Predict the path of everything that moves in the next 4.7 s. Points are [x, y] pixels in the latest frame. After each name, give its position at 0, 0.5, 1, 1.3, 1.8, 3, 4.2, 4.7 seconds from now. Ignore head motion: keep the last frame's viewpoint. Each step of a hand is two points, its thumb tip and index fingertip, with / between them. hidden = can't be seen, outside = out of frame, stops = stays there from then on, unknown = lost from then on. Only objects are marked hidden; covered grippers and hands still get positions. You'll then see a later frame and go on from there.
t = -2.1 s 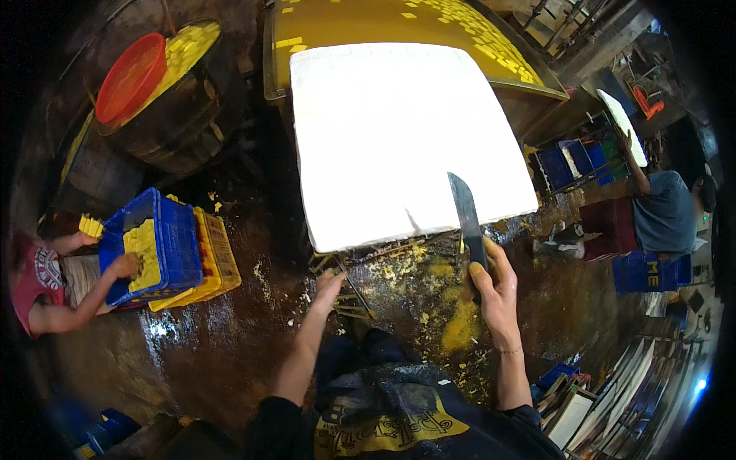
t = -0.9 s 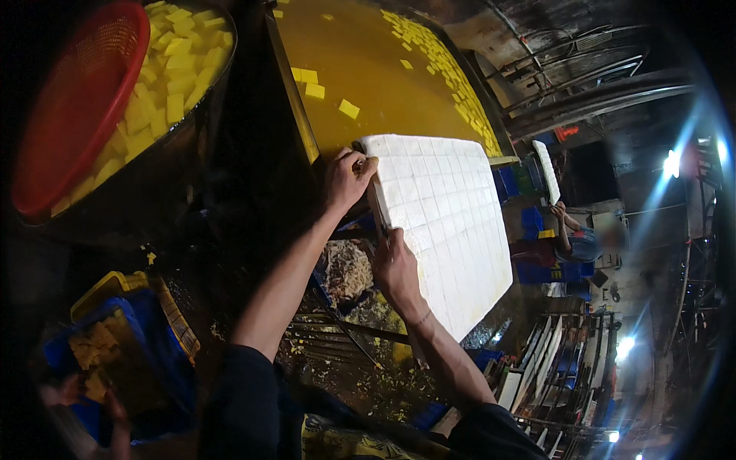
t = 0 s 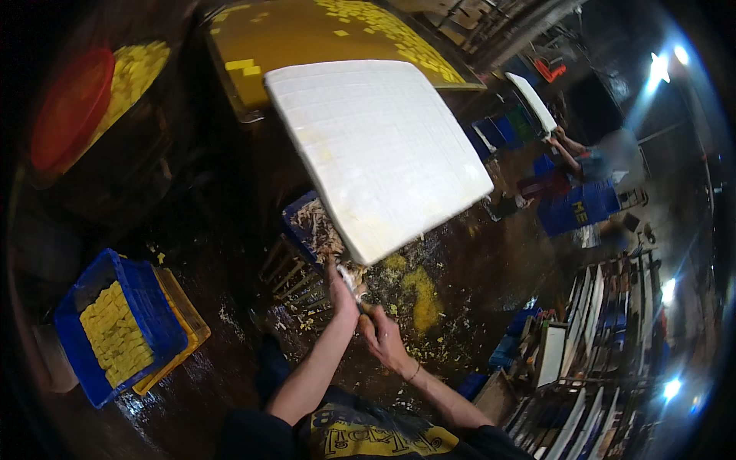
knife with black handle: [358, 299] [486, 343] [481, 301] [458, 293] [546, 196] [476, 168] [474, 150] [498, 175]
slatted cutting guide with dark end bars: [290, 270] [290, 270] [312, 301] [386, 299] [490, 199] [392, 138] [395, 140] [429, 136]
left hand: [332, 259]/[351, 266] [364, 248]/[356, 248] [325, 310]/[318, 312] [375, 314]/[377, 307] [525, 269]/[538, 269] [326, 183]/[303, 180] [377, 272]/[364, 273] [414, 248]/[396, 248]
right hand: [367, 323]/[367, 314] [487, 365]/[483, 359] [482, 317]/[481, 313] [463, 303]/[460, 289] [541, 220]/[533, 223] [473, 170]/[469, 166] [465, 169]/[462, 167] [499, 186]/[492, 169]

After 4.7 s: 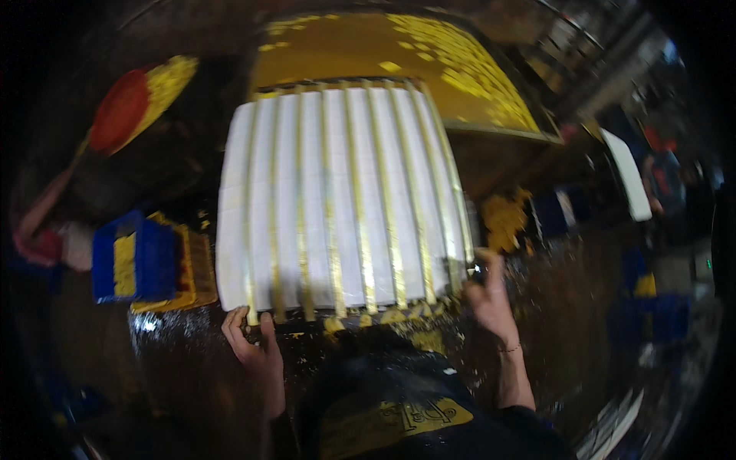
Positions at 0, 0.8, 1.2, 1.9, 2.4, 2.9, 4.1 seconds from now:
knife with black handle: [476, 271] [432, 78] [462, 220] [431, 228] [381, 80] [359, 74] [310, 226]
slatted cutting guide with dark end bars: [351, 195] [357, 151] [344, 156] [322, 158] [327, 158] [322, 163] [268, 162]
left hand: [274, 316]/[255, 306] [349, 236]/[328, 187] [352, 240]/[326, 185] [357, 234]/[326, 185] [363, 233]/[334, 185] [362, 227]/[338, 185] [260, 194]/[253, 171]
right hand: [470, 289]/[468, 261] [423, 79]/[430, 79] [455, 220]/[462, 220] [422, 228]/[434, 227] [371, 91]/[377, 87] [351, 89]/[359, 86] [291, 227]/[313, 230]

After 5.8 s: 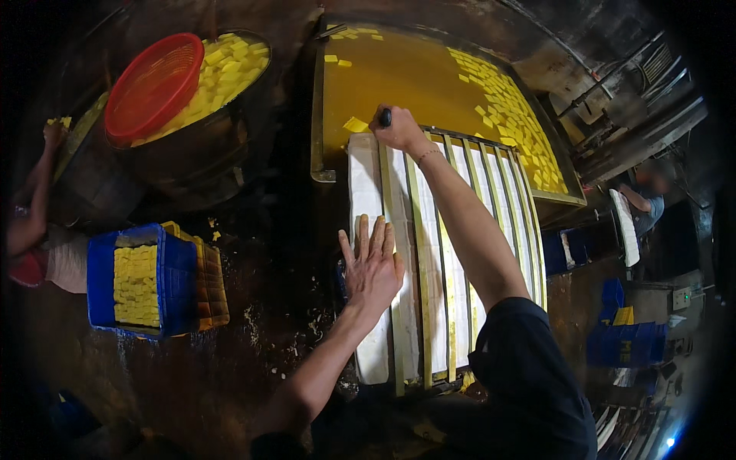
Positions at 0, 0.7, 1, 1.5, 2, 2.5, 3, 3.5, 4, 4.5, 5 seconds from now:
knife with black handle: [384, 118] [457, 378] [467, 136] [491, 82] [387, 397] [333, 342] [449, 316] [563, 273] [579, 167] [495, 150] [482, 156]
slatted cutting guide with dark end bars: [454, 247] [457, 306] [457, 258] [463, 248] outside [323, 366] [365, 372] [365, 372] hidden hidden hidden
yellow slatted cutting guide: hidden hidden hidden hidden hidden [452, 321] [521, 305] [593, 282] [605, 228] [532, 204] [507, 190]
left hand: [395, 257]/[385, 227] [375, 401]/[335, 368] [408, 396]/[400, 386] [438, 386]/[441, 384] [345, 447]/[341, 441] outside [415, 456]/[415, 456] [507, 370]/[484, 360] [518, 338]/[509, 336] [488, 333]/[481, 336] [480, 341]/[471, 354]
right hand: [374, 124]/[377, 117] [444, 387]/[447, 371] [473, 149]/[470, 136] [494, 95]/[488, 88] [396, 407]/[391, 391] [336, 357]/[340, 351] [451, 318]/[461, 312] [559, 279]/[555, 281] [576, 171]/[572, 164] [498, 163]/[486, 155] [485, 167]/[472, 156]

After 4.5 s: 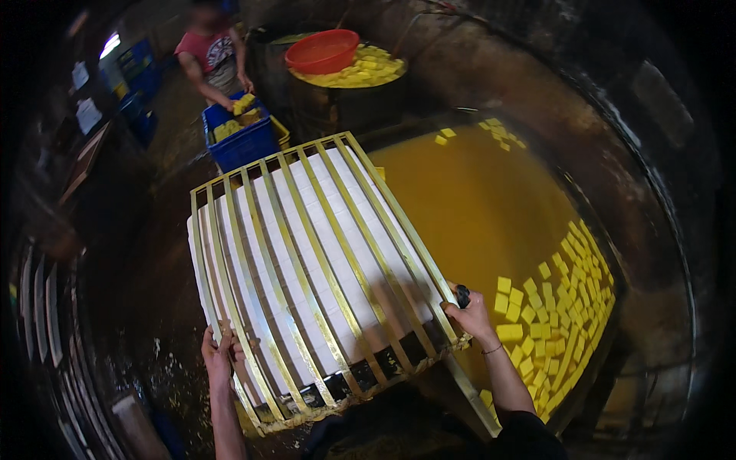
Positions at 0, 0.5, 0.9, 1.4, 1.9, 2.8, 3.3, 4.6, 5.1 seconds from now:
knife with black handle: [460, 296] [445, 289] [446, 284] [451, 279] [465, 267] [384, 189] [321, 129] [288, 157] [345, 316]
yellow slatted cutting guide: [316, 270] [335, 251] [346, 253] [313, 264] [298, 272] [297, 250] [296, 245] [279, 256] [262, 265]
left hand: [225, 329]/[224, 325] [226, 335]/[214, 326] [227, 328]/[215, 321] [264, 409]/[262, 409] [265, 406]/[261, 406] [320, 281]/[292, 245] [328, 283]/[303, 242] [328, 280]/[301, 245] [303, 273]/[284, 249]
right hand: [445, 307]/[446, 289] [432, 298]/[432, 276] [434, 291]/[432, 271] [436, 288]/[436, 278] [458, 266]/[458, 262] [371, 192]/[376, 193] [313, 139]/[321, 135] [278, 175]/[287, 173] [331, 327]/[339, 321]

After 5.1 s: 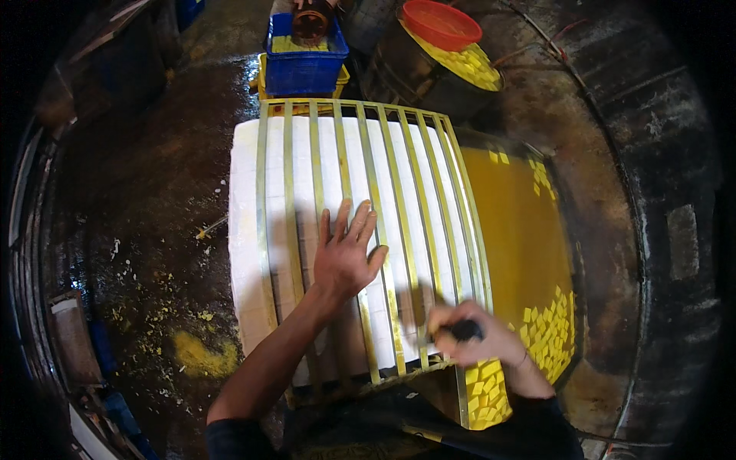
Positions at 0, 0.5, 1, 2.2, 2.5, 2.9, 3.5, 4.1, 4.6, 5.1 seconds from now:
knife with black handle: [451, 330] [403, 290] [363, 114] [310, 137] [313, 183] [277, 128] [275, 379] [319, 408] [314, 406] [309, 403]
yellow slatted cutting guide: [368, 236] [369, 241] [380, 235] [379, 236] [381, 238] [385, 233] [365, 240] [364, 262] [373, 243] [397, 270]
left hand: [376, 249]/[366, 213] [271, 228]/[263, 192] [287, 227]/[280, 193] [283, 226]/[274, 193] [282, 226]/[273, 193] [288, 228]/[277, 193] [288, 351]/[247, 290] [297, 355]/[291, 307] [314, 189]/[317, 156] [331, 86]/[331, 94]
right hand: [432, 336]/[437, 331] [387, 292]/[390, 286] [350, 120]/[361, 117] [286, 154]/[298, 152] [285, 190]/[292, 186] [258, 139]/[271, 134] [269, 380]/[280, 377] [315, 408]/[319, 402] [293, 395]/[298, 386] [345, 426]/[346, 418]

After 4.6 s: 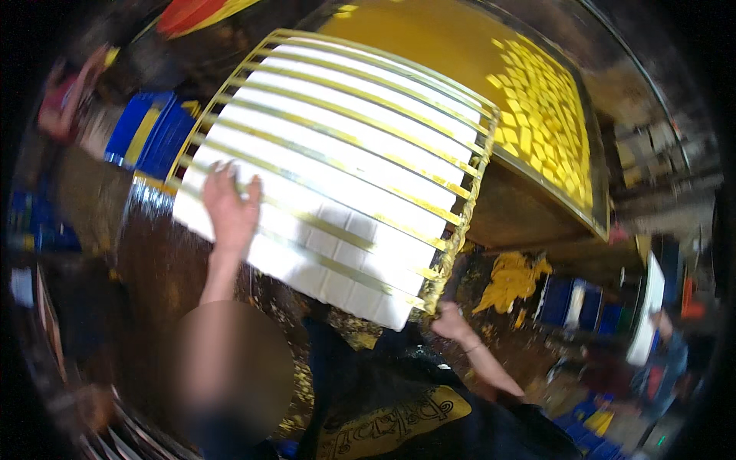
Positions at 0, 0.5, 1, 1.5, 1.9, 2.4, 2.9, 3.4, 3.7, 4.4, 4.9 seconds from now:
yellow slatted cutting guide: [339, 155] [373, 147] [512, 294] [435, 301] [415, 262] stops
white tofu slab on wooden board: [333, 172] [333, 172] [333, 172] [333, 172] [333, 172] [333, 172] [344, 168] [393, 105] [414, 97] [451, 97] [461, 73]
small white tofu piece: hidden hidden hidden hidden hidden [414, 309] [411, 283] [482, 165] [500, 138] [523, 95] hidden
left hand: [257, 179]/[232, 162] [179, 123]/[187, 127] [472, 360]/[471, 341] [387, 365]/[398, 347] [248, 207]/[246, 174] [185, 177]/[183, 157] [196, 199]/[212, 192] [247, 107]/[263, 100] [282, 82]/[296, 78] [265, 142]/[252, 110] [266, 155]/[259, 136]
right hand: [429, 310]/[424, 300] [481, 284]/[475, 278] [491, 315]/[494, 301] [432, 315]/[429, 312] [412, 319]/[417, 312] [416, 312]/[423, 304] [406, 305]/[401, 290] [477, 207]/[480, 189] [497, 173]/[497, 160] [529, 109]/[526, 103] [473, 30]/[481, 33]

